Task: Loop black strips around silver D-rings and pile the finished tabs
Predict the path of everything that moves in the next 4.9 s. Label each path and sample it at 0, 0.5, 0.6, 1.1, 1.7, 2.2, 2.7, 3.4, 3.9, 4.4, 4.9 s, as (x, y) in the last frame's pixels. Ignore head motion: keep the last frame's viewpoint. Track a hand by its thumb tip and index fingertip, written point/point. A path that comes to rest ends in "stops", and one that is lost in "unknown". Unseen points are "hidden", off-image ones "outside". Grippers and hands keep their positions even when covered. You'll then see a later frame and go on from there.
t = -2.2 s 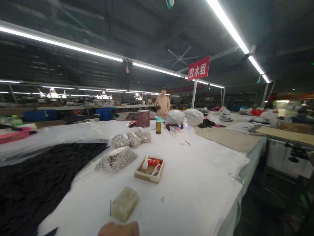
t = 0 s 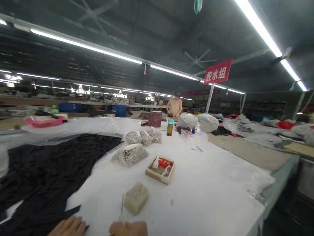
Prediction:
white-handled needle tool: hidden hidden hidden outside outside (132, 235) outside outside outside (125, 235) (122, 229)
black strip: (71, 212) (71, 212) (71, 212) (85, 227) (119, 233) outside outside (114, 223) (112, 219) outside outside
silver D-ring: outside outside outside outside outside outside outside outside outside (110, 232) outside

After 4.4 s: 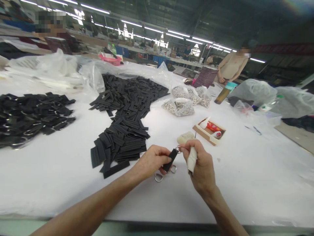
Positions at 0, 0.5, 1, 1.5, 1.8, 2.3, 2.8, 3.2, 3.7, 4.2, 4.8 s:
white-handled needle tool: (192, 157) (188, 153) (181, 168) (181, 169) (182, 162) (185, 151) (186, 150) (186, 151) stops
black strip: (170, 160) (171, 158) (168, 151) (167, 152) (166, 148) (165, 144) (165, 146) (165, 148) (163, 149) stops
silver D-ring: (179, 149) (177, 154) (168, 149) (167, 150) (167, 149) (169, 146) hidden hidden hidden hidden hidden
left hand: (172, 161)/(175, 163) (169, 159)/(174, 162) (170, 153)/(171, 146) (168, 149)/(164, 150) (170, 146)/(171, 149) (172, 147)/(175, 146) (173, 148)/(173, 151) (171, 149)/(171, 156) (171, 152)/(175, 152) stops
right hand: (184, 149)/(184, 149) (181, 152)/(180, 152) (177, 164)/(171, 163) (174, 162)/(169, 159) (172, 153)/(173, 150) (173, 146)/(177, 142) (172, 146)/(179, 143) (173, 147)/(179, 146) (172, 148)/(179, 148) stops

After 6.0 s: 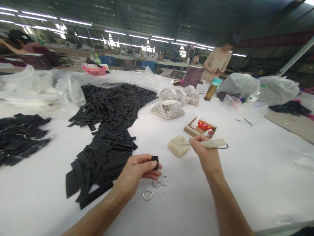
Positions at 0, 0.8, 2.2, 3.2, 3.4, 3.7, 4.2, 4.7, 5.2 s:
white-handled needle tool: (209, 144) (211, 145) (188, 154) (182, 172) (175, 177) (174, 173) (180, 167) (180, 168) (178, 168)
black strip: (155, 162) (155, 165) (160, 172) (155, 168) stops
left hand: (159, 162)/(160, 165) (162, 165)/(162, 169) (163, 174)/(166, 179) (160, 169)/(161, 170) (160, 169)/(161, 171) (160, 169)/(164, 171) (161, 165)/(164, 171) (159, 165)/(162, 169) (159, 168)/(163, 172)
right hand: (190, 139)/(193, 147) (192, 140)/(195, 147) (171, 157)/(178, 163) (165, 163)/(165, 160) (160, 166)/(162, 170) (160, 165)/(163, 169) (163, 163)/(166, 164) (161, 162)/(165, 163) (161, 164)/(163, 165)

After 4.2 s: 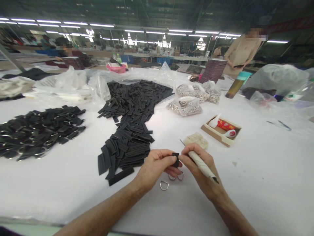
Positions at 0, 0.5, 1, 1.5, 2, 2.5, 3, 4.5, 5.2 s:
white-handled needle tool: (200, 163) (199, 163) (196, 163) (201, 164) (197, 167) (180, 198) (169, 213) (196, 163) (180, 173)
black strip: (175, 159) (174, 159) (174, 160) (156, 143) (37, 161) stops
silver D-ring: hidden hidden hidden (159, 145) (48, 158) stops
black strip: (121, 176) (121, 176) (121, 176) (121, 176) (121, 176) (128, 175) (144, 158) (171, 157) (168, 153)
silver D-ring: (164, 186) (164, 186) (164, 186) (164, 186) (164, 186) (164, 186) (163, 186) (171, 154) (170, 153)
left hand: (180, 158)/(182, 164) (177, 158)/(180, 161) (177, 160)/(180, 165) (158, 145)/(160, 147) (96, 158)/(98, 151) (122, 177)/(128, 176) (146, 156)/(143, 154) (174, 157)/(173, 147) (168, 154)/(171, 151)
right hand: (181, 156)/(184, 158) (180, 155)/(183, 157) (179, 156)/(181, 158) (183, 156)/(187, 157) (182, 158)/(185, 159) (171, 187)/(171, 192) (173, 194)/(162, 197) (186, 152)/(185, 153) (175, 162)/(172, 169)

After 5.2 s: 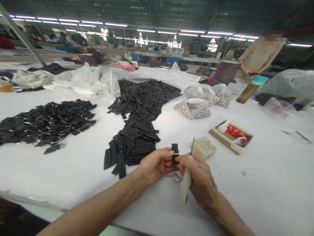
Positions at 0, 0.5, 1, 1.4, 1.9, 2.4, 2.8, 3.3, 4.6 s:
white-handled needle tool: (187, 176) (192, 168) (197, 161) (197, 162) (196, 162) (195, 163) stops
left hand: (175, 155)/(177, 152) (180, 152)/(179, 157) (184, 158)/(187, 160) (182, 156)/(185, 158) (183, 158)/(182, 164) (186, 162)/(188, 159) (183, 159)/(185, 160) (185, 160)/(183, 161) (184, 160)/(182, 162)
right hand: (182, 164)/(179, 171) (181, 158)/(183, 157) (184, 156)/(191, 155) (184, 154)/(188, 153) (183, 155)/(188, 155) (183, 157)/(188, 156) stops

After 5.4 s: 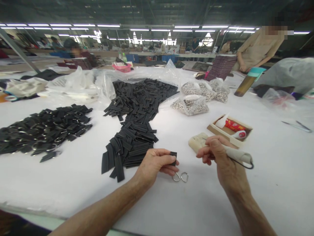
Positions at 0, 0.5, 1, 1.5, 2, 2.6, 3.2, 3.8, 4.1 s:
white-handled needle tool: (231, 153) (235, 151) (236, 144) (232, 143) (241, 143) (223, 149) (218, 150) (227, 153) (231, 153)
black strip: (173, 158) (172, 157) (173, 156) (175, 158) (175, 159) (179, 161) (181, 163) (179, 167) (178, 166)
left hand: (178, 158)/(178, 160) (177, 157)/(176, 158) (177, 157)/(176, 157) (180, 159)/(179, 160) (182, 160)/(180, 162) (184, 163)/(185, 164) (185, 165)/(188, 168) (183, 168)/(185, 173) (182, 166)/(183, 170)
right hand: (210, 139)/(206, 146) (215, 139)/(207, 143) (219, 135)/(221, 147) (216, 138)/(218, 147) (221, 136)/(223, 146) (205, 143)/(207, 153) (199, 146)/(203, 155) (205, 149)/(210, 158) (208, 146)/(211, 155)

